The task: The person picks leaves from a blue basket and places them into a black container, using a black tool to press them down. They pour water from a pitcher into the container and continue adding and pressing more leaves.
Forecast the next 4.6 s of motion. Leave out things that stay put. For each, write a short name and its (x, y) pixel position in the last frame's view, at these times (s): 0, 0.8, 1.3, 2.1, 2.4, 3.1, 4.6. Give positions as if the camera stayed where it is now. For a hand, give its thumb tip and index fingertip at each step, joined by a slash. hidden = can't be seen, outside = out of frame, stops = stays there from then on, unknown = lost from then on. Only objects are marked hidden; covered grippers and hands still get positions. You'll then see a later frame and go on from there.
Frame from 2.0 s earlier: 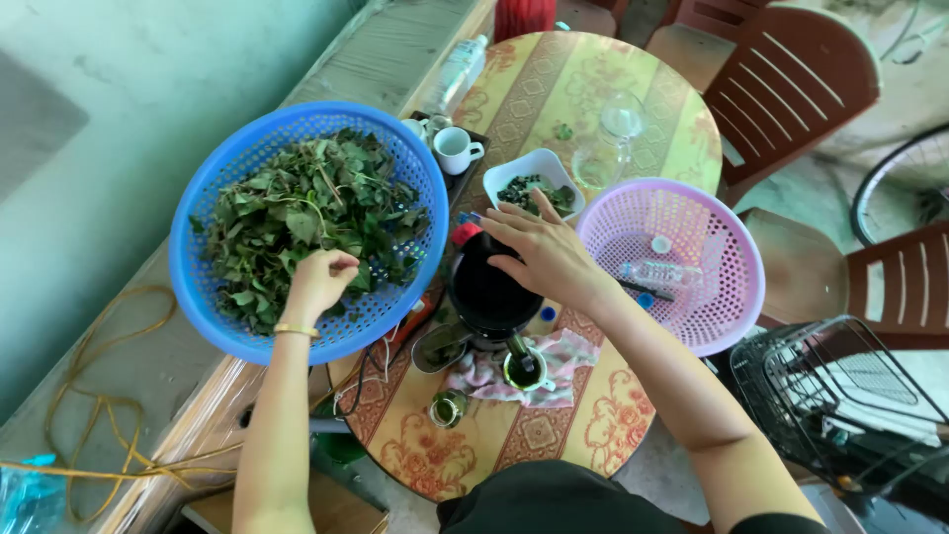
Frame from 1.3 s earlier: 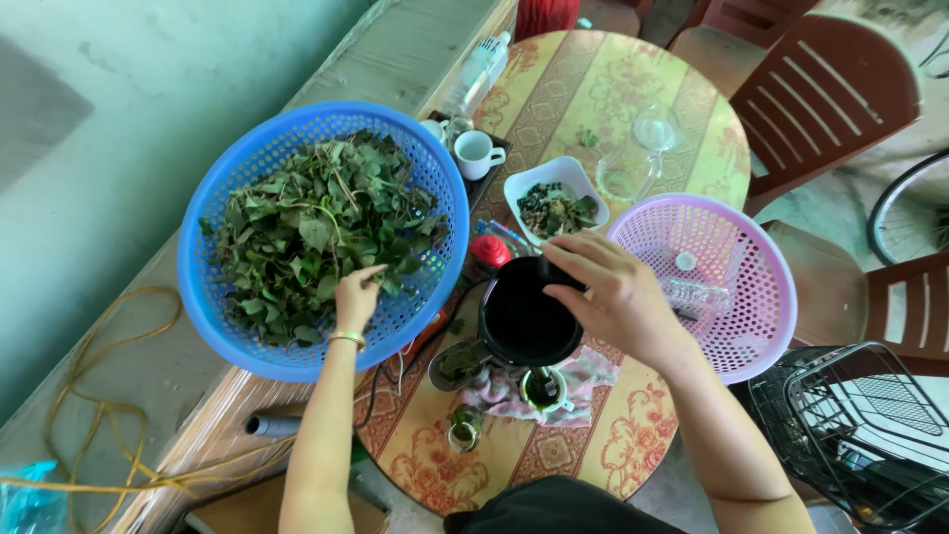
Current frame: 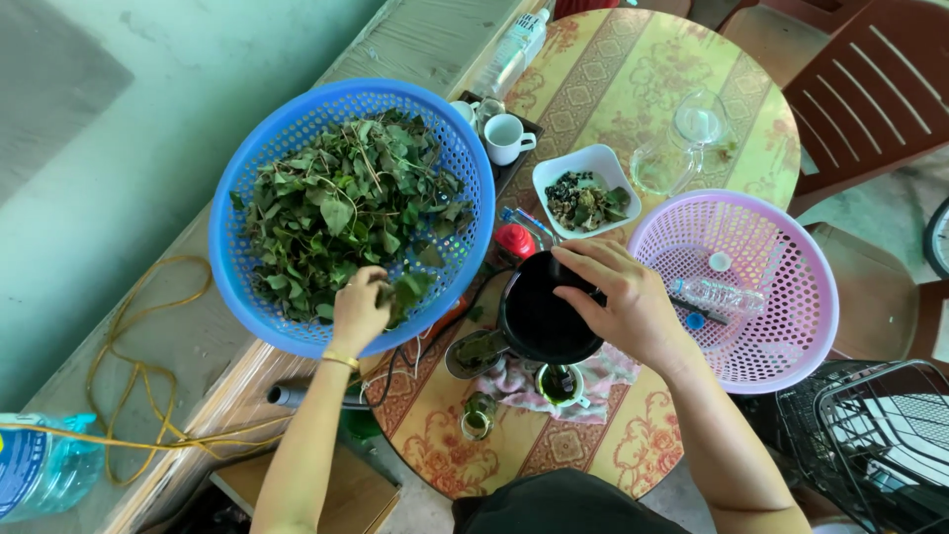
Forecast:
black juicer pusher: (569, 273) (568, 279) (567, 282) (567, 282) (567, 282) (567, 282) (757, 309)
bunch of green leaves: (403, 292) (359, 213) (350, 190) (367, 206) (352, 211) (343, 164) (557, 288)
left hand: (387, 299)/(389, 286) (348, 207)/(356, 190) (331, 191)/(343, 188) (373, 229)/(362, 208) (332, 223)/(337, 193) (341, 190)/(369, 188) (548, 258)/(557, 247)
right hand: (561, 294)/(559, 250) (423, 259)/(402, 163) (358, 195)/(346, 164) (388, 200)/(379, 190) (366, 231)/(355, 224) (364, 199)/(365, 187) (746, 315)/(802, 259)

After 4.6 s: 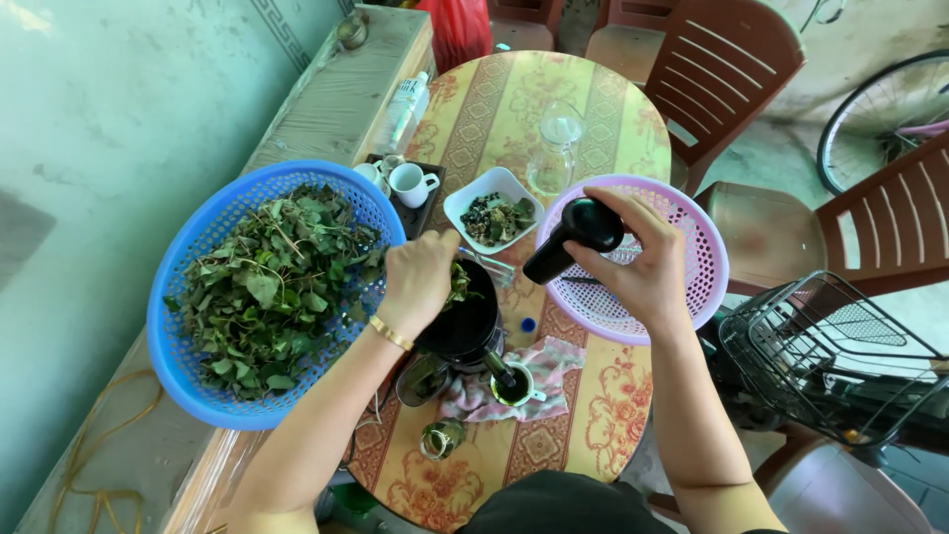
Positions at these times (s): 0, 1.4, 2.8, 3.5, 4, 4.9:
black juicer pusher: (572, 240) (592, 261) (539, 252) (450, 256) (429, 251) (449, 258)
left hand: (440, 258)/(445, 248) (457, 283)/(456, 290) (439, 263)/(436, 258) (400, 302)/(394, 295) (407, 312)/(395, 298) (408, 311)/(398, 304)
right hand: (570, 248)/(586, 192) (591, 271)/(608, 220) (549, 258)/(569, 201) (452, 274)/(434, 226) (434, 266)/(412, 224) (455, 276)/(443, 236)

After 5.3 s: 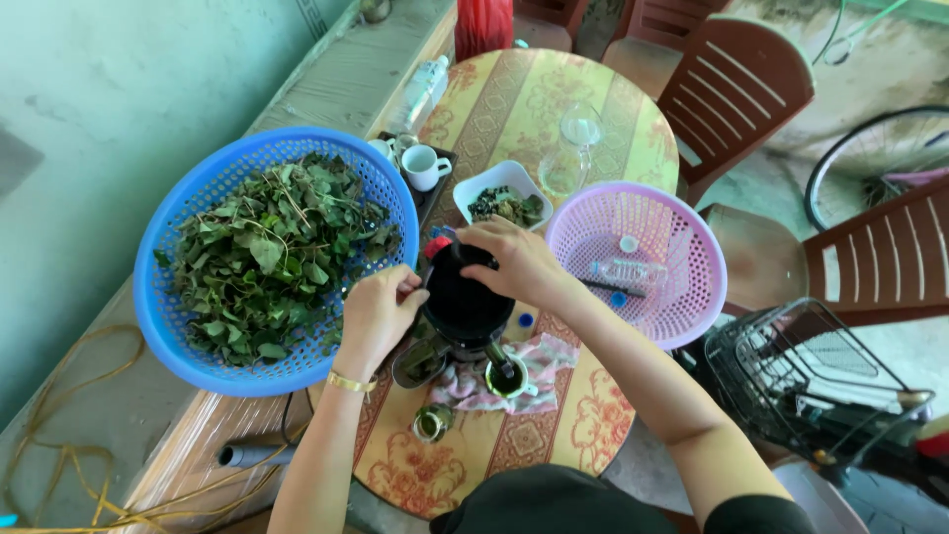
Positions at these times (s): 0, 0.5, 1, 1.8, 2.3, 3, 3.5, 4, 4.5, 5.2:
black juicer pusher: (470, 257) (504, 221) (484, 245) (499, 235) (495, 232) (530, 253) (543, 251) (545, 260) (552, 261) (608, 271)
blue plastic basket of leaves: (276, 261) (276, 261) (276, 261) (285, 247) (299, 244) stops
sprig of green leaves with long stems: hidden hidden hidden hidden hidden hidden hidden (309, 272) (350, 246) (463, 264)
left hand: (426, 296)/(415, 287) (423, 291)/(412, 283) (379, 292)/(377, 286) (371, 366)/(353, 352) (387, 346)/(367, 333) (285, 283)/(287, 279) (251, 292)/(242, 285) (326, 284)/(310, 269) (321, 256)/(319, 241) (422, 258)/(441, 243)
right hand: (467, 271)/(461, 231) (512, 225)/(519, 176) (478, 261)/(478, 224) (502, 251)/(508, 206) (494, 250)/(498, 207) (543, 265)/(556, 215) (553, 266)/(569, 221) (550, 277)/(567, 227) (561, 275)/(580, 226) (617, 289)/(648, 240)

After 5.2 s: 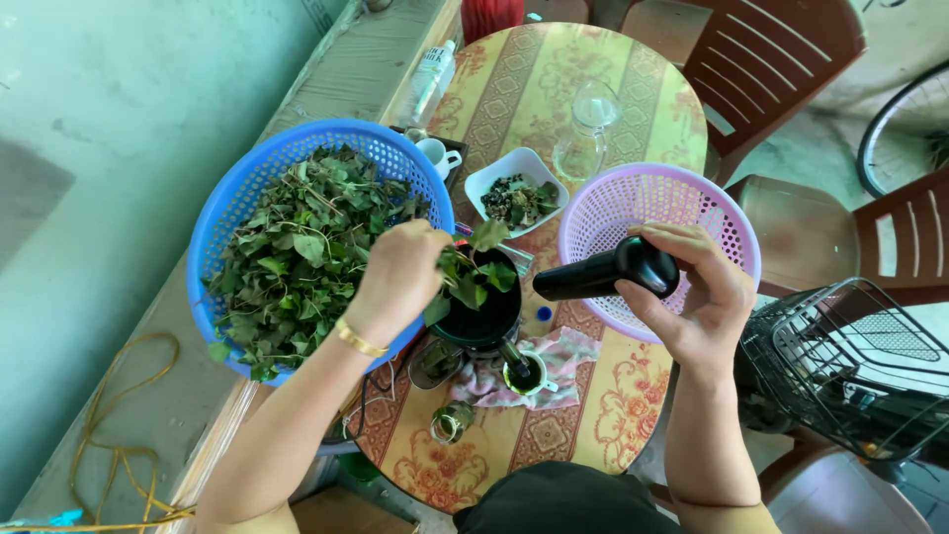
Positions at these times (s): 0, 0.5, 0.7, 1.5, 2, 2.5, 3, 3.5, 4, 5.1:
black juicer pusher: (609, 273) (638, 284) (638, 287) (637, 293) (621, 295) (614, 298) (594, 287) (502, 251) (527, 222) (501, 245)
sprig of green leaves with long stems: (472, 267) (491, 281) (497, 281) (490, 269) (497, 276) (487, 284) (488, 280) (460, 281) (478, 267) (457, 286)
left hand: (430, 262)/(448, 247) (469, 262)/(478, 256) (483, 261)/(485, 265) (485, 289)/(472, 283) (477, 269)/(479, 254) (463, 282)/(460, 288) (462, 280)/(463, 287) (440, 306)/(425, 276) (472, 291)/(464, 275) (443, 321)/(424, 281)
right hand: (621, 290)/(650, 240) (649, 302)/(678, 249) (648, 304)/(675, 254) (645, 310)/(675, 259) (633, 309)/(661, 261) (625, 312)/(652, 265) (604, 302)/(626, 252) (496, 265)/(506, 219) (530, 235)/(540, 185) (493, 266)/(492, 219)

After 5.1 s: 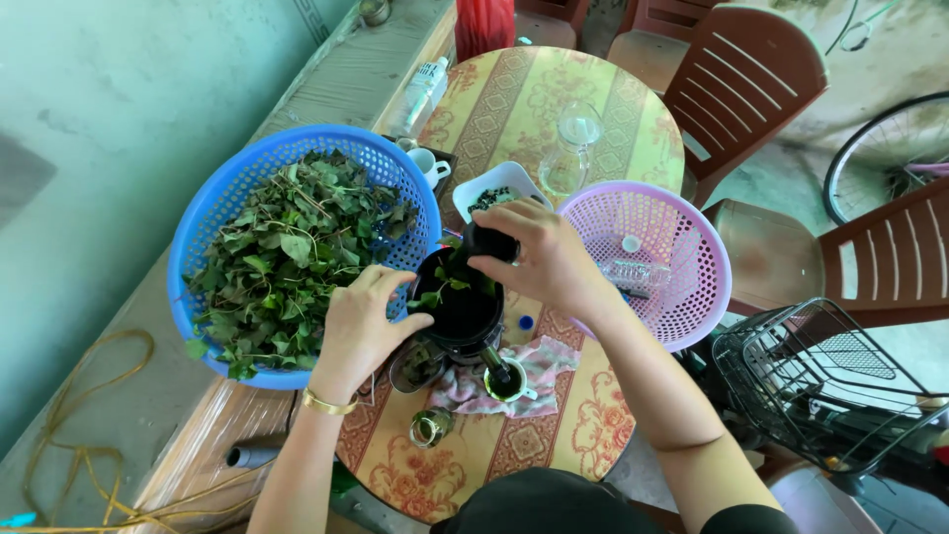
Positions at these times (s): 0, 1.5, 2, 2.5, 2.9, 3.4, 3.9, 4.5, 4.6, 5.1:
black juicer pusher: (486, 243) (499, 267) (494, 255) (450, 266) (455, 261) (454, 263) (456, 258) (468, 240) (476, 240) (540, 240)
sprig of green leaves with long stems: (443, 282) (473, 316) hidden hidden hidden hidden hidden hidden hidden hidden
small handful of green leaves: hidden hidden hidden hidden hidden hidden (377, 300) (322, 297) (308, 288) (441, 276)
left hand: (428, 320)/(410, 281) (439, 350)/(409, 301) (440, 351)/(412, 297) (437, 339)/(410, 286) (301, 347)/(284, 336) (299, 347)/(284, 347) (372, 319)/(374, 306) (327, 304)/(304, 291) (315, 296)/(292, 291) (428, 286)/(436, 270)
right hand: (478, 264)/(478, 218) (502, 276)/(486, 224) (491, 272)/(489, 226) (446, 287)/(430, 250) (450, 274)/(443, 237) (448, 279)/(440, 245) (450, 273)/(439, 237) (462, 262)/(454, 215) (470, 260)/(467, 210) (563, 245)/(579, 197)

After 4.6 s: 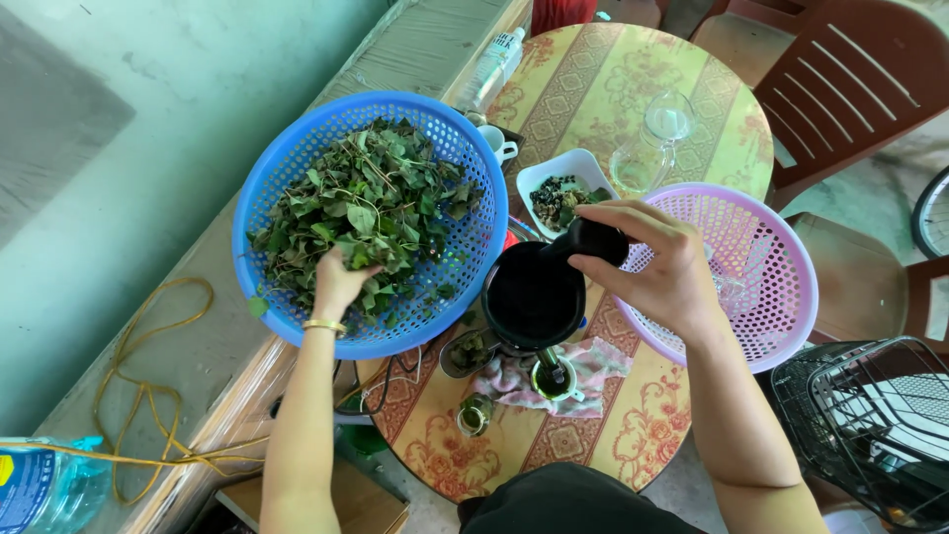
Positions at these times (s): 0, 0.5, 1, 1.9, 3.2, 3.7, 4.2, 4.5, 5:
black juicer pusher: (589, 243) (662, 252) (655, 270) (687, 273) (574, 253) (578, 259) stops
small handful of green leaves: (372, 255) (522, 267) (553, 286) (553, 282) (536, 269) (538, 274) stops
left hand: (378, 264)/(355, 256) (506, 276)/(518, 260) (531, 267)/(542, 267) (537, 282)/(545, 261) (469, 334)/(474, 312) (481, 339)/(475, 322) (472, 347)/(468, 339) (486, 334)/(479, 322) (482, 336)/(477, 333)
right hand: (576, 262)/(584, 209) (689, 262)/(720, 211) (670, 281)/(697, 230) (700, 286)/(734, 236) (564, 276)/(557, 226) (569, 280)/(564, 230) (575, 281)/(567, 232) (577, 279)/(572, 231) (570, 280)/(564, 231)

